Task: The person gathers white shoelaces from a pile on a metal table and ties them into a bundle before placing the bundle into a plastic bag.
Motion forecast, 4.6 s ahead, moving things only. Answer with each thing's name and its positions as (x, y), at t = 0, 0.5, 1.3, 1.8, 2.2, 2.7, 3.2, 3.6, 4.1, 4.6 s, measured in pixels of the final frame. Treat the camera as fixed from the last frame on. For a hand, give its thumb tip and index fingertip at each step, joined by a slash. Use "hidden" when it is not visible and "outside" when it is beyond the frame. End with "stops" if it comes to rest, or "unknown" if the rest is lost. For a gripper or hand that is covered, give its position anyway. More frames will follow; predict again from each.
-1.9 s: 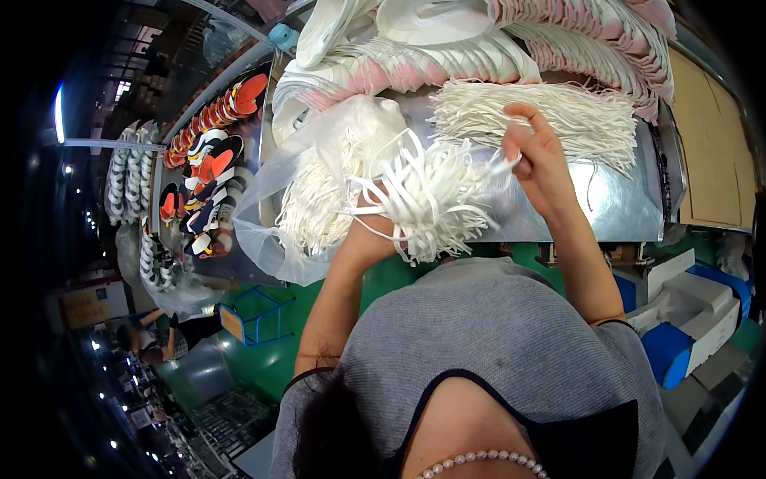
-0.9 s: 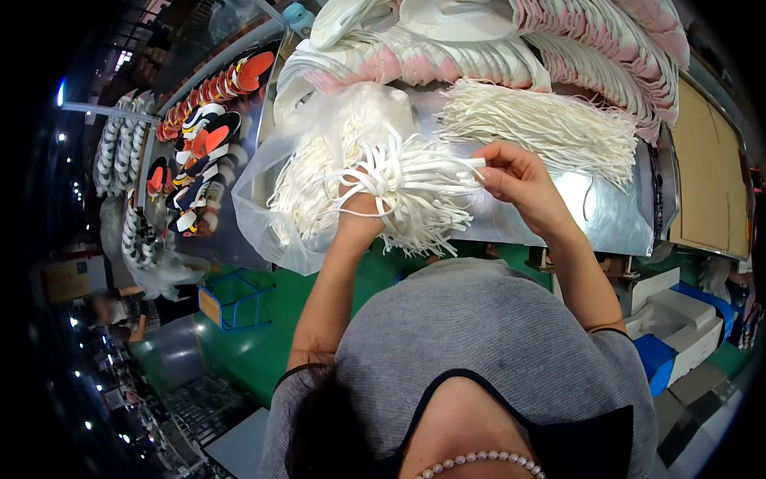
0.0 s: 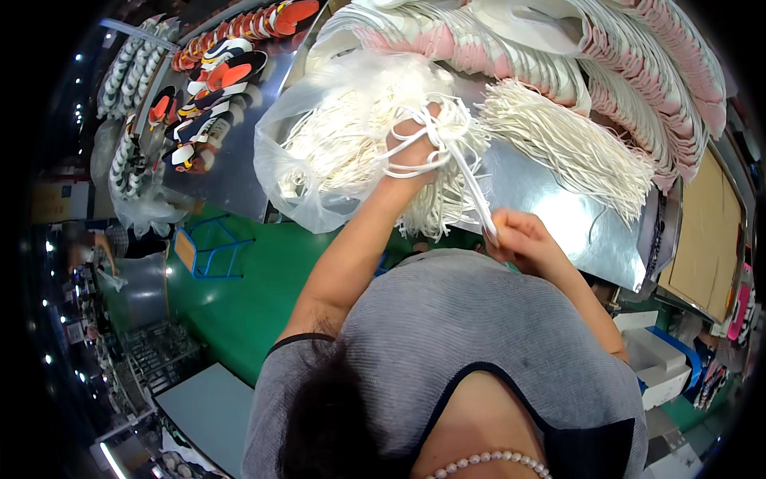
bundle of white shoelaces: (445, 168) (445, 161) (443, 150) (451, 151) (470, 160) (485, 165) (470, 165) (469, 163) (468, 169) (454, 165)
left hand: (447, 131)/(443, 116) (439, 107)/(450, 110) (443, 135)/(444, 111) (433, 106)/(451, 100) (455, 119)/(466, 113) (459, 128)/(475, 124) (443, 115)/(469, 118) (439, 113)/(467, 116) (435, 98)/(469, 106) (427, 101)/(457, 108)
right hand: (501, 234)/(503, 244) (504, 175)/(493, 178) (499, 169)/(492, 167) (518, 144)/(512, 138) (529, 127)/(524, 120) (553, 139)/(548, 141) (539, 150)/(531, 140) (507, 152)/(502, 146) (563, 140)/(557, 150) (510, 145)/(505, 135)

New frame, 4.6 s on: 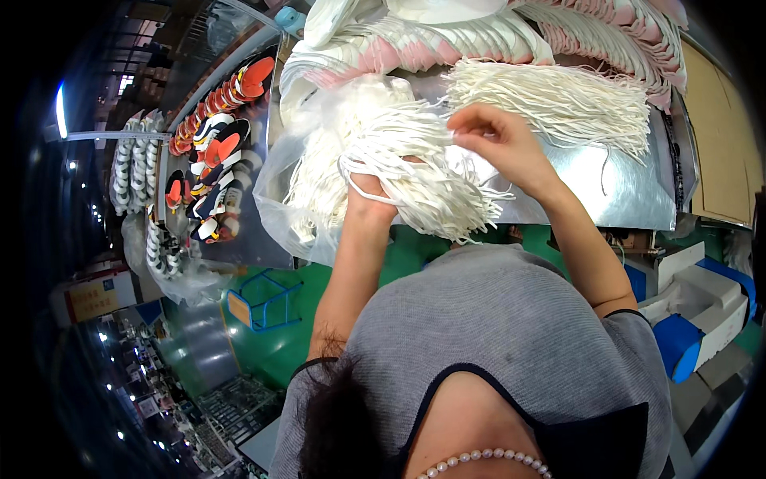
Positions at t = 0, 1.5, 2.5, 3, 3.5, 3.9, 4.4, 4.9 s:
bundle of white shoelaces: (421, 170) (375, 173) (419, 176) (402, 183) (405, 190) (414, 190) (438, 199) (421, 176)
left hand: (373, 122)/(403, 116) (333, 147)/(343, 122) unknown
right hand: (460, 132)/(454, 124) (452, 237)/(441, 236) (498, 133)/(485, 135) (473, 242)/(468, 243) (478, 229)/(470, 233) (479, 235)/(475, 234) (470, 111)/(458, 123) (506, 174)/(501, 164)

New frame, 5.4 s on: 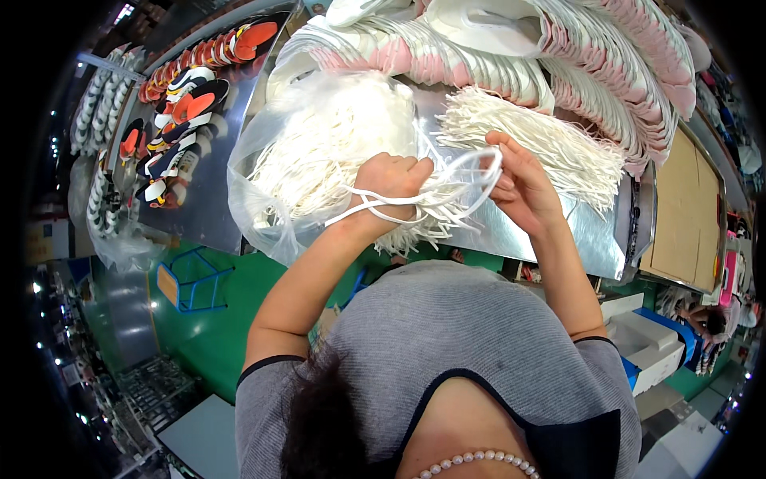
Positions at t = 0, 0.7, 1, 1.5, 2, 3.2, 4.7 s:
bundle of white shoelaces: (433, 201) (425, 202) (422, 194) (419, 186) (438, 185) (440, 179) (451, 192)
left hand: (422, 188)/(419, 179) (415, 172)/(405, 165) (415, 168)/(403, 161) (424, 158)/(411, 150) (445, 155)/(455, 148) (421, 126)/(452, 135) (428, 133)/(461, 140)
right hand: (506, 150)/(491, 145) (503, 170)/(493, 165) (493, 189)/(485, 188) (493, 181)/(491, 163) (487, 128)/(473, 136) (491, 147)/(487, 133) (465, 153)/(464, 141)

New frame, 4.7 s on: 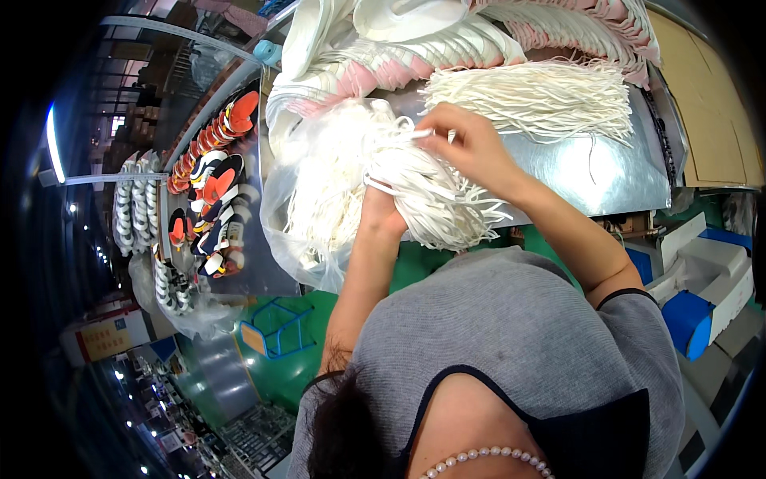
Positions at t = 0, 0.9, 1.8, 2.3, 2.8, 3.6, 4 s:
left hand: (392, 141)/(422, 134) (382, 147)/(410, 142) (383, 142)/(410, 135) (396, 141)/(430, 133) (371, 157)/(389, 146) (378, 145)/(412, 139) (365, 141)/(389, 134)
right hand: (420, 147)/(420, 135) (435, 165)/(433, 168) (443, 158)/(437, 159) (457, 105)/(452, 121) (462, 132)/(450, 126) (470, 121)/(463, 127) (454, 185)/(449, 184)

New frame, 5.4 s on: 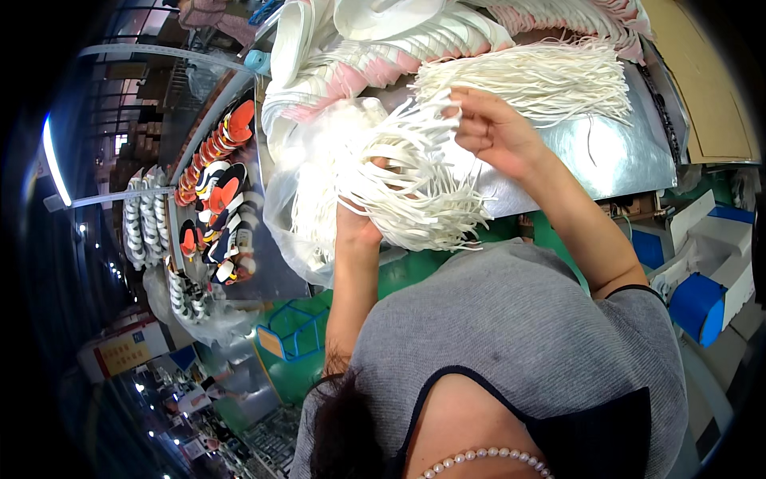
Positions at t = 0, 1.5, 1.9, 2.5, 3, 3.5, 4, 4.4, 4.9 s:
bundle of white shoelaces: (409, 177) (375, 190) (451, 126) (505, 83) stops
clear plastic bag of shoelaces: (311, 198) (311, 198) (311, 198) (311, 198) (280, 221) (209, 292) (268, 408) (394, 390) (442, 320)
left hand: (371, 162)/(381, 152) (331, 180)/(317, 125) (344, 108)/(359, 99) (410, 103)/(417, 97) (342, 259)/(319, 261) (229, 300)/(229, 279) (243, 336)/(183, 288) (466, 357)/(411, 341) (492, 286)/(485, 276)
right hand: (461, 99)/(445, 93) (458, 219)/(413, 243) (557, 171)/(537, 148) (605, 80)/(574, 33) (358, 170)/(338, 168) (279, 127)/(285, 132) (274, 318)/(271, 306) (424, 344)/(423, 346) (457, 320)/(451, 323)

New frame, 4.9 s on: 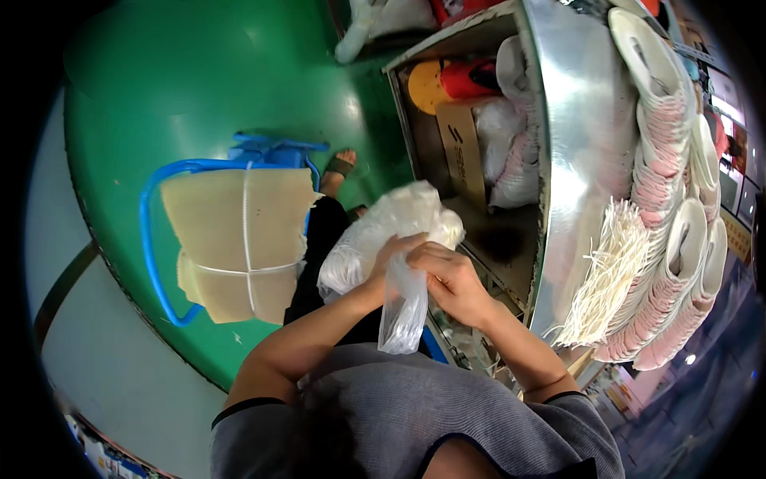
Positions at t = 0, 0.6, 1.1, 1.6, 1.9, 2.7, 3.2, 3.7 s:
clear plastic bag of shoelaces: (389, 234) (437, 163) (499, 155) (499, 126) (496, 122) (499, 130) (498, 133) hidden
left hand: (425, 265)/(429, 246) (411, 176)/(425, 181) (482, 159)/(492, 165) (495, 152)/(496, 154) (488, 149)/(484, 135) (476, 161)/(480, 156) (469, 161)/(478, 153) (412, 182)/(425, 169)
right hand: (421, 276)/(411, 266) (460, 209)/(430, 212) (515, 208)/(499, 198) (492, 165)/(502, 159) (488, 163)/(495, 156) (473, 175)/(483, 166) (468, 177)/(483, 168) (434, 220)/(441, 202)

